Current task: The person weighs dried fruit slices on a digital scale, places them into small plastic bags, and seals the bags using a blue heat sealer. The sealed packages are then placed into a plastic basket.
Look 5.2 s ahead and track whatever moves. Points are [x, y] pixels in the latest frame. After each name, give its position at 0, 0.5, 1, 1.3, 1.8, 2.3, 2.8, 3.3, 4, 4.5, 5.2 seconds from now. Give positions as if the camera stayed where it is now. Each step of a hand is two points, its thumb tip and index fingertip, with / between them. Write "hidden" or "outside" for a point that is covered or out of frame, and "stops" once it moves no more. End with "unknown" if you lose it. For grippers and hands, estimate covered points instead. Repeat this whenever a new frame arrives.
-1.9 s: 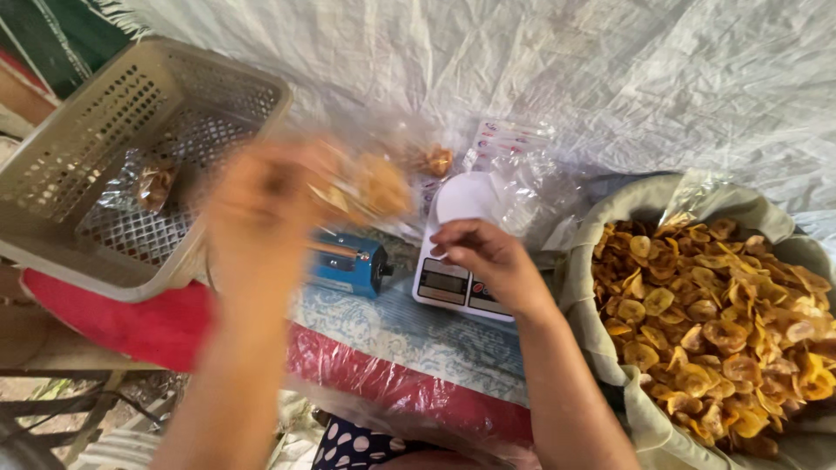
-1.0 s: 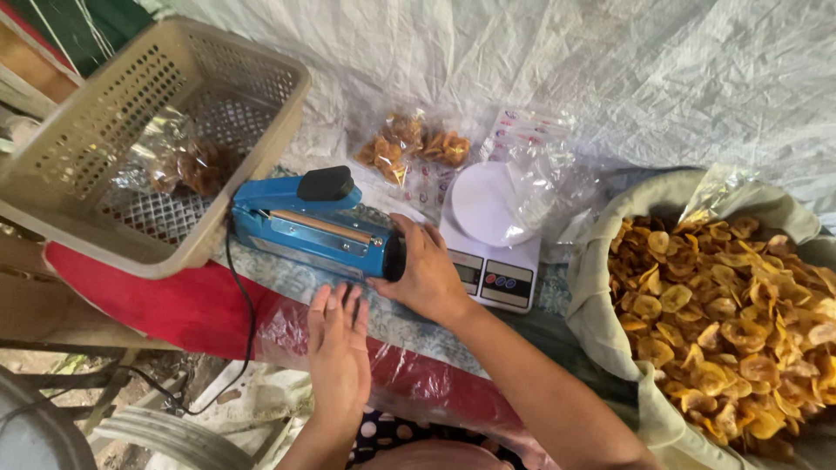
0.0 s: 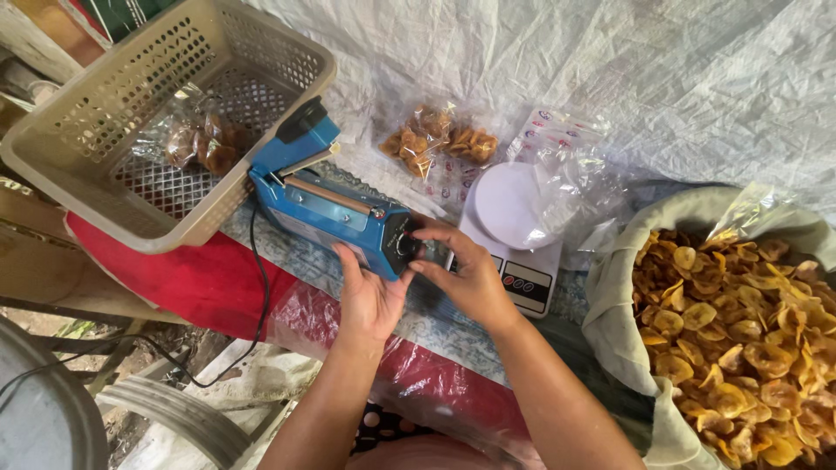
blue heat sealer: [330, 209] [332, 205] [342, 199] [343, 198] [345, 199] [344, 202] [346, 203] [346, 204] [348, 219] [346, 228] [346, 228]
small clear bag of fruit chips: [409, 150] [409, 150] [409, 150] [409, 150] [409, 150] [409, 150] [409, 150] [409, 150] [409, 150] [409, 150] [471, 170]
left hand: [336, 246]/[379, 220] [333, 242]/[376, 215] [330, 228]/[377, 207] [332, 227]/[378, 207] [333, 225]/[381, 207] [334, 229]/[384, 212] [336, 231]/[383, 212] [337, 233]/[384, 214] [370, 262]/[397, 258] [385, 295]/[407, 304] [467, 272]/[461, 237]
right hand: [417, 269]/[418, 235] [415, 261]/[416, 232] [413, 253]/[414, 222] [410, 247]/[414, 219] [413, 249]/[415, 219] [415, 251]/[416, 225] [418, 252]/[418, 227] [416, 253]/[418, 227] [403, 287]/[421, 209] [424, 251]/[425, 204] [508, 169]/[516, 157]

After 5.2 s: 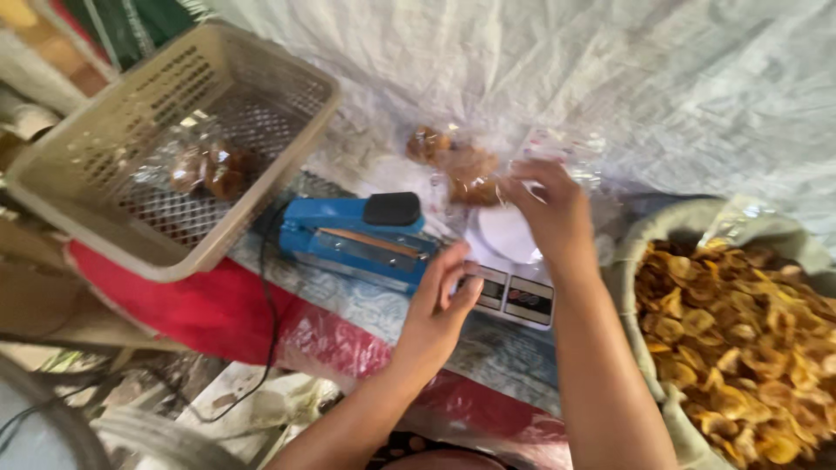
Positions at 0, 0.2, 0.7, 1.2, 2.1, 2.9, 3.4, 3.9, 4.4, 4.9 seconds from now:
small clear bag of fruit chips: [475, 187] [529, 251] [550, 264] [552, 271] [569, 279] [580, 256] [565, 257] [560, 261] [500, 215] [374, 244]
left hand: [475, 283]/[466, 250] [508, 242]/[486, 211] [508, 229]/[513, 230] [574, 268]/[552, 221] [581, 216]/[576, 217] [573, 224]/[531, 167] [536, 218]/[552, 224] [531, 216]/[541, 223] [458, 280]/[441, 243] [360, 282]/[355, 255]
right hand: [508, 184]/[514, 173] [555, 230]/[556, 232] [595, 224]/[595, 224] [569, 258]/[567, 251] [576, 250]/[572, 245] [606, 234]/[609, 230] [614, 226]/[608, 219] [610, 236]/[599, 221] [513, 200]/[505, 191] [391, 274]/[369, 259]

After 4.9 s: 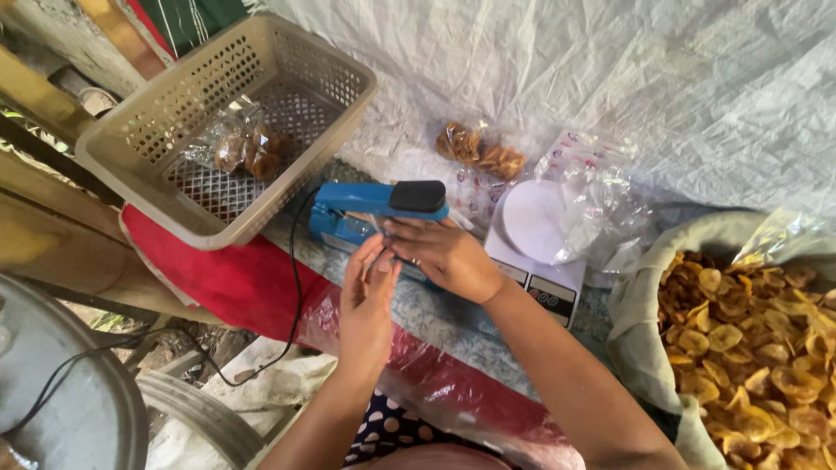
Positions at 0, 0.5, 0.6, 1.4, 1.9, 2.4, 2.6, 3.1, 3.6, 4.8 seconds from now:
small clear bag of fruit chips: [398, 228] [374, 231] [374, 231] [388, 236] [398, 234] [401, 198] [404, 199] [406, 199] [406, 200] [409, 238]
left hand: [382, 265]/[380, 239] [384, 252]/[357, 225] [386, 253]/[363, 229] [398, 251]/[376, 229] [400, 254]/[374, 229] [399, 254]/[374, 231] [398, 256]/[375, 232] [383, 254]/[355, 242] [394, 252]/[385, 243] [397, 241]/[388, 234]
right hand: [412, 260]/[392, 244] [421, 261]/[391, 245] [420, 260]/[389, 245] [426, 277]/[409, 239] [451, 213]/[448, 170] [437, 249]/[424, 218] [439, 251]/[426, 223] [444, 249]/[432, 226] [443, 251]/[431, 229] [426, 228]/[411, 204]

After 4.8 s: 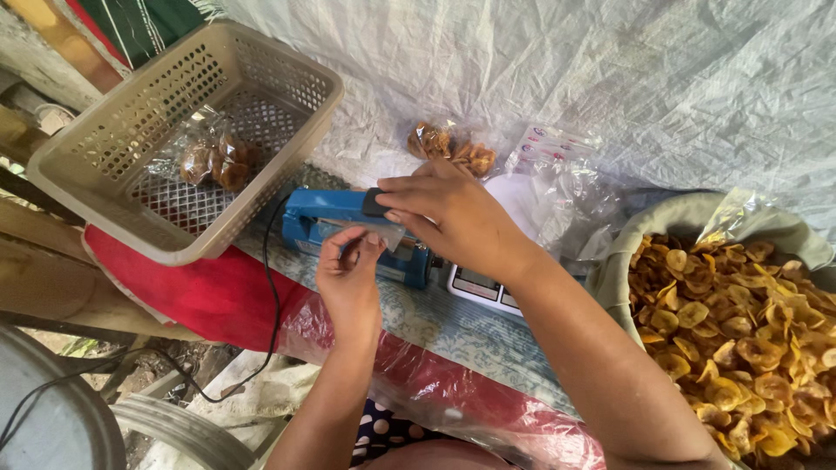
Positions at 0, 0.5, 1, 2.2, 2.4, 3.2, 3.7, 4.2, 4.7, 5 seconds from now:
small clear bag of fruit chips: [385, 236] [379, 197] [383, 196] [383, 200] [382, 201] [392, 230] [505, 233] [516, 242] [512, 242] [479, 180]
left hand: [374, 240]/[365, 233] [382, 246]/[368, 240] [370, 250]/[346, 240] [375, 247]/[382, 258] [363, 245]/[369, 255] [380, 223]/[384, 234] [502, 202]/[505, 208] [512, 226]/[516, 214] [512, 223]/[512, 204] [468, 143]/[481, 134]
right hand: [399, 224]/[382, 201] [412, 241]/[398, 218] [414, 245]/[403, 220] [415, 252]/[404, 225] [415, 252]/[405, 225] [407, 215]/[401, 174] [491, 244]/[490, 226] [531, 233]/[511, 218] [527, 235]/[507, 219] [548, 202]/[524, 192]

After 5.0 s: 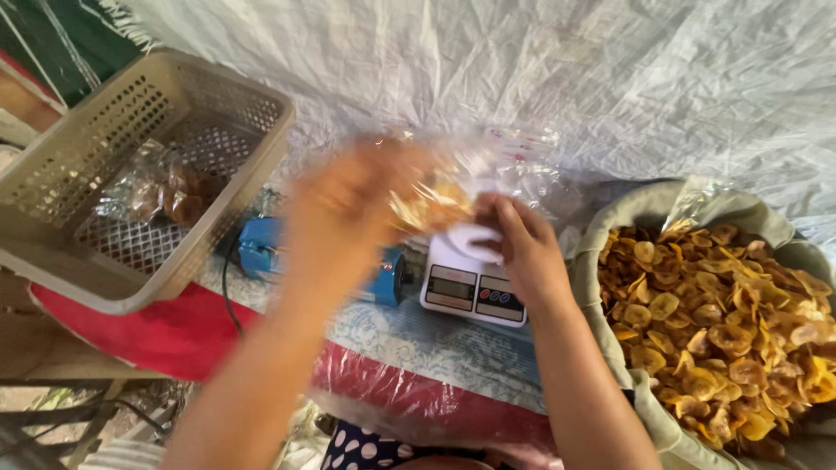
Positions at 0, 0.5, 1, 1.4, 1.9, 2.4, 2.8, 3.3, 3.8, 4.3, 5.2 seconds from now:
small clear bag of fruit chips: [425, 200] [176, 159] stops
small clear bag of fruit chips: [430, 166] [431, 163] [498, 230] [532, 297] [486, 290] [498, 294] [511, 298] [504, 292] [485, 300] [458, 220] [321, 259]
left hand: [403, 168]/[418, 156] [123, 96]/[84, 74] [471, 229]/[451, 163] [496, 305]/[496, 273] [463, 266]/[470, 255] [489, 284]/[476, 268] [509, 261]/[506, 206] [459, 268]/[469, 262] [448, 257]/[464, 257] [377, 292]/[385, 271] [334, 282]/[319, 254]
right hand: [503, 210]/[481, 200] [443, 156]/[444, 142] [509, 186]/[503, 175] [545, 276]/[526, 267] [543, 284]/[540, 276] [544, 286]/[542, 264] [559, 270]/[556, 253] [550, 263]/[541, 260] [522, 261]/[511, 255] [474, 194]/[467, 185] [349, 285]/[331, 278]

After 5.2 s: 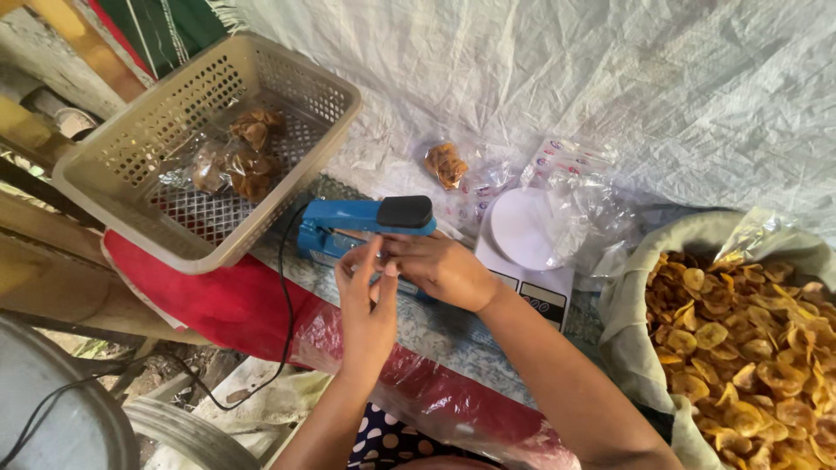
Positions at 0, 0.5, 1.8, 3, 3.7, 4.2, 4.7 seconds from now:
small clear bag of fruit chips: [385, 245] [375, 251] [366, 259] [369, 254] [387, 216] stops
left hand: [393, 270]/[381, 241] [378, 266]/[364, 243] [389, 277]/[347, 242] [397, 281]/[345, 245] [398, 282]/[345, 244] [399, 282]/[346, 244] [399, 276]/[372, 255]
right hand: [404, 275]/[388, 266] [410, 278]/[390, 268] [382, 266]/[354, 234] [409, 277]/[382, 246] [428, 264]/[417, 237] [434, 270]/[420, 246] [437, 270]/[422, 249]

